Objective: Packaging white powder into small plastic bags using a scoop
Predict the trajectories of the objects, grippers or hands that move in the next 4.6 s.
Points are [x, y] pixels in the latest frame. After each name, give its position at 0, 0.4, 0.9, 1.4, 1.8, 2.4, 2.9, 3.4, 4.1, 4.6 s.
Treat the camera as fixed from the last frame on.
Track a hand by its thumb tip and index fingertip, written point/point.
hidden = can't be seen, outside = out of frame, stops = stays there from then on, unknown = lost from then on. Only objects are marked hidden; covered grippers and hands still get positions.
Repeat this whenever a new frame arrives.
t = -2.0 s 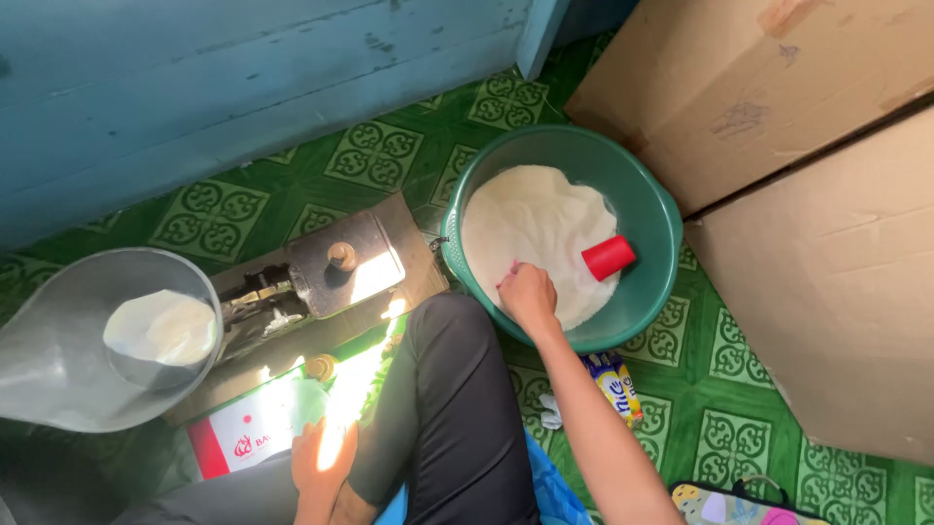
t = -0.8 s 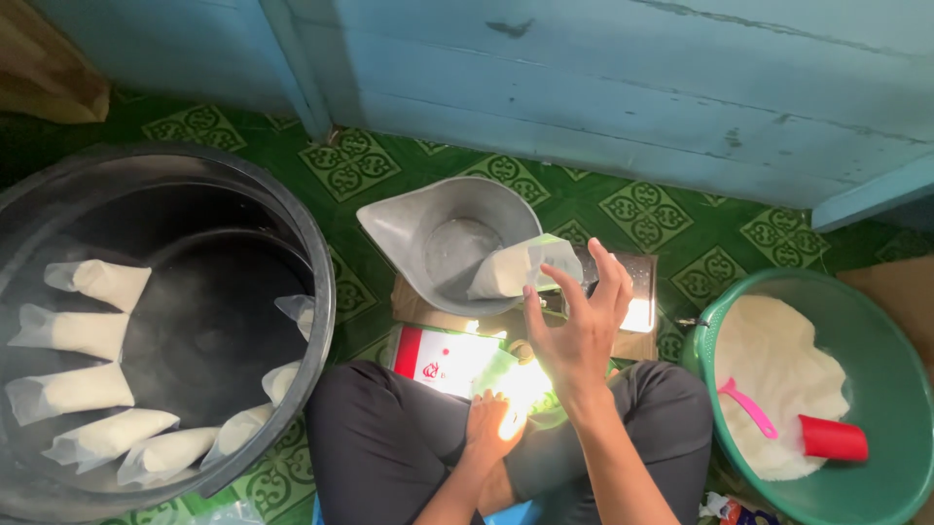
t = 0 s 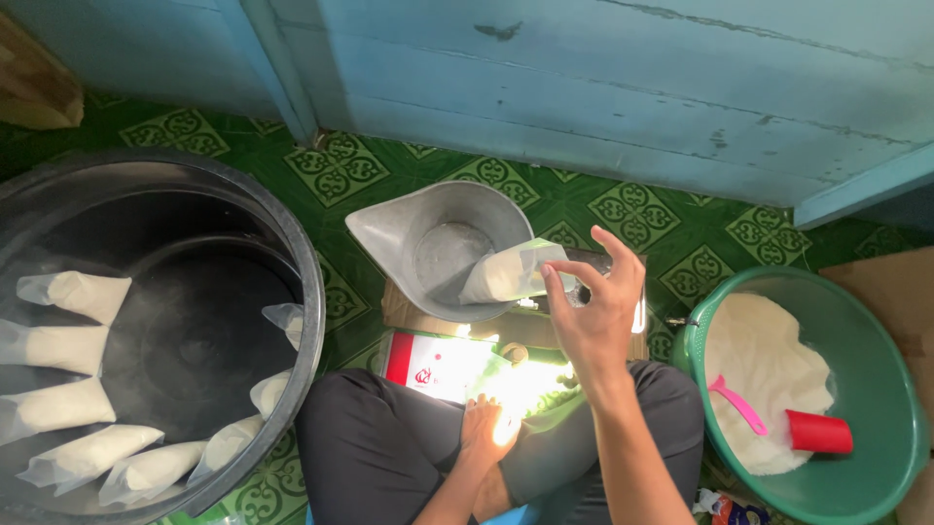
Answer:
pink plastic spoon: [736, 404] [736, 404] [736, 404] [736, 404] [736, 404] [756, 410] [777, 428] [769, 429] [789, 428] [797, 428]
left hand: [513, 417]/[508, 413] [513, 416]/[510, 413] [518, 419]/[514, 410] [520, 424]/[504, 405] [523, 422]/[508, 410] [532, 423]/[513, 419] stops
right hand: [547, 267]/[549, 267] [528, 273]/[547, 277] [553, 268]/[547, 269] [654, 304]/[645, 295] [765, 383]/[773, 377] [790, 427]/[770, 414] [805, 458]/[806, 448] [811, 465]/[795, 460] [808, 466]/[815, 455] [821, 469]/[826, 457]

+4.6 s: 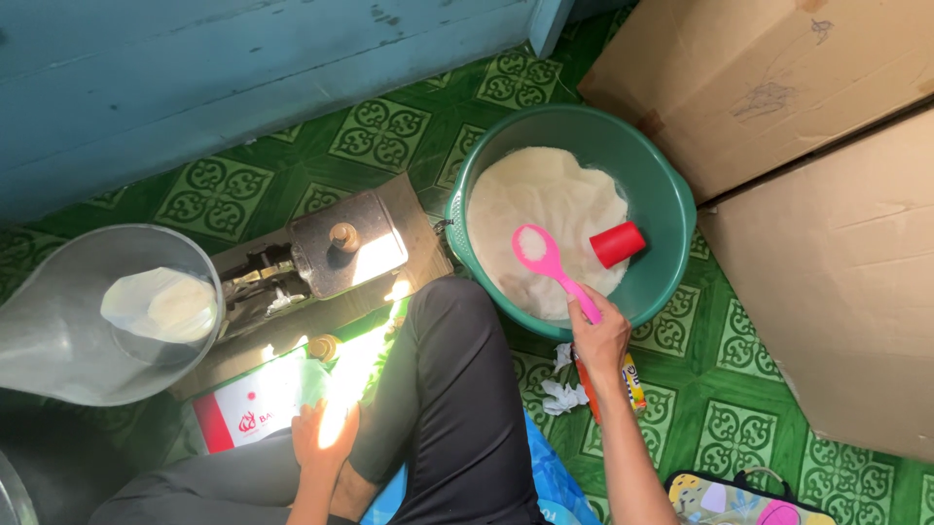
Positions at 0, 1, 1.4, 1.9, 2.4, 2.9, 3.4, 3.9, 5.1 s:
pink plastic spoon: [555, 270] [287, 293] [151, 321] [107, 319] [84, 316] [82, 311] [74, 310] [64, 334] [461, 233]
right hand: [574, 299]/[578, 284] [333, 300]/[322, 276] [174, 325]/[164, 302] [116, 327]/[122, 299] [69, 324]/[103, 285] [63, 312]/[98, 277] [59, 314]/[79, 280] [69, 344]/[50, 328] [494, 265]/[505, 233]

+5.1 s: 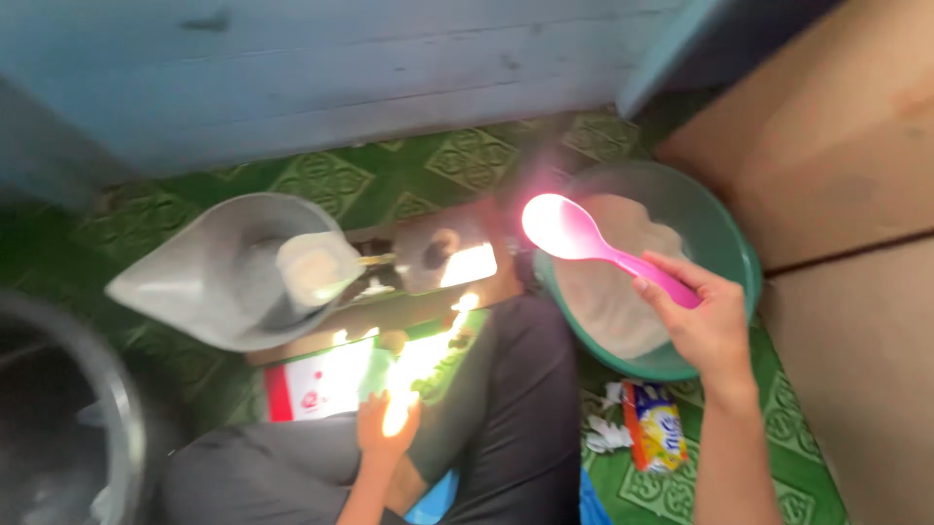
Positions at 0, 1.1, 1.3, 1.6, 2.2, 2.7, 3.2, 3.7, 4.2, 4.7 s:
pink plastic spoon: [604, 249] [612, 291] [615, 292] [636, 292] [635, 296] [649, 302] [653, 293] [571, 263] [395, 267] [327, 266]
right hand: [637, 281]/[647, 256] [622, 326]/[621, 305] [627, 322]/[627, 305] [651, 323]/[648, 305] [662, 325]/[654, 316] [665, 332]/[667, 319] [676, 322]/[680, 308] [615, 289]/[606, 268] [438, 275]/[429, 254] [359, 270]/[361, 255]

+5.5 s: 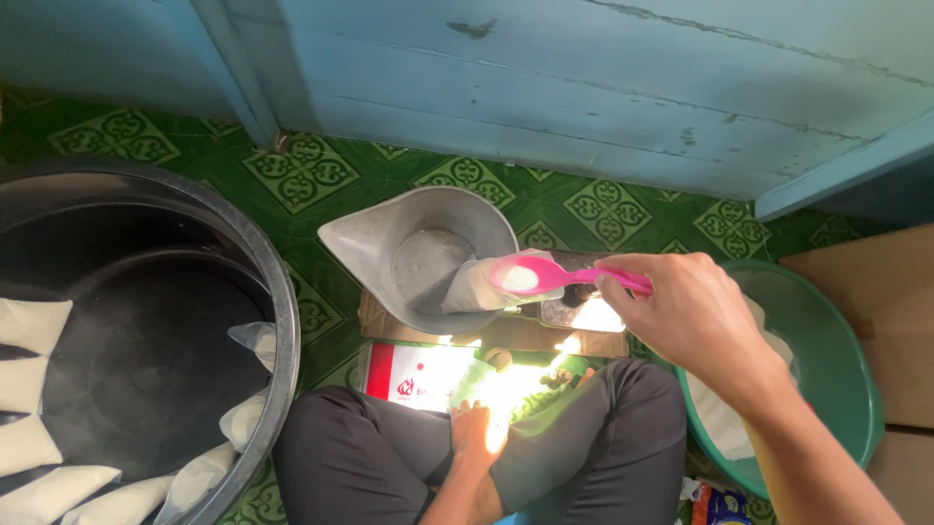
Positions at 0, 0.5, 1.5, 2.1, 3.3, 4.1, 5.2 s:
pink plastic spoon: [568, 277] [554, 276] [563, 286] [696, 301] [757, 399] [725, 342] [781, 408]
right hand: [613, 282]/[603, 270] [591, 279]/[585, 264] [599, 307]/[581, 280] [741, 336]/[735, 299] [760, 452]/[762, 420] [750, 401]/[729, 366] [797, 468]/[790, 427]

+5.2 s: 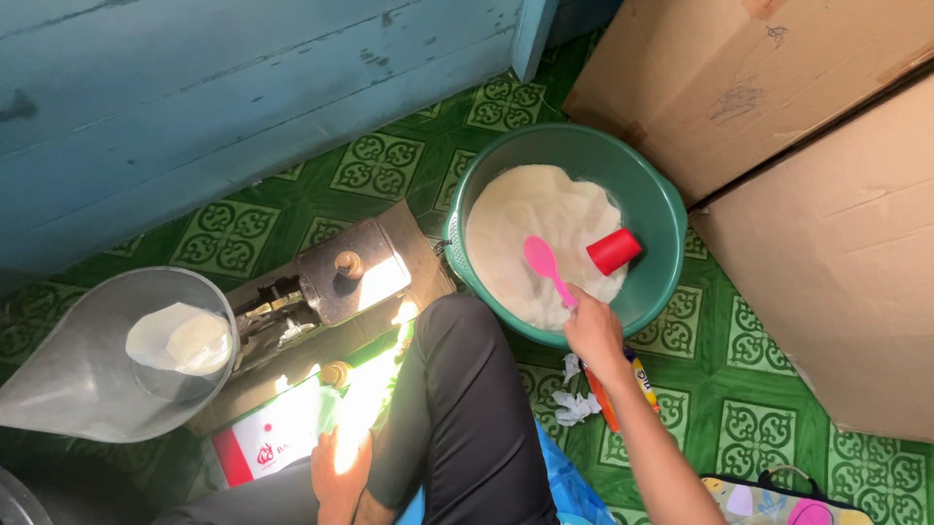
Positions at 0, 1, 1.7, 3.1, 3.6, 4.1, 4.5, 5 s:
pink plastic spoon: [550, 271] [545, 283] [545, 290] [556, 293] [559, 293] [558, 277] [496, 266] [236, 330]
right hand: [582, 317]/[569, 282] [561, 308]/[566, 287] [570, 311]/[567, 302] [572, 320]/[572, 301] [575, 316]/[577, 303] [583, 306]/[584, 289] [531, 287]/[526, 260] [275, 336]/[265, 306]

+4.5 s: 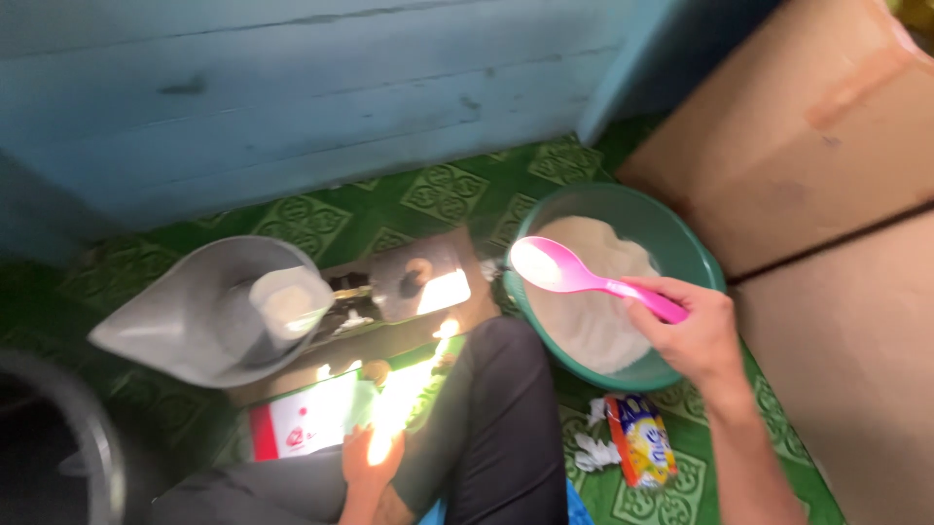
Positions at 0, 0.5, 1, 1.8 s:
pink plastic spoon: [597, 283] [394, 287] [293, 296] [236, 299]
right hand: [628, 305]/[624, 283] [432, 296]/[422, 273] [317, 296]/[327, 285] [251, 299]/[267, 283]

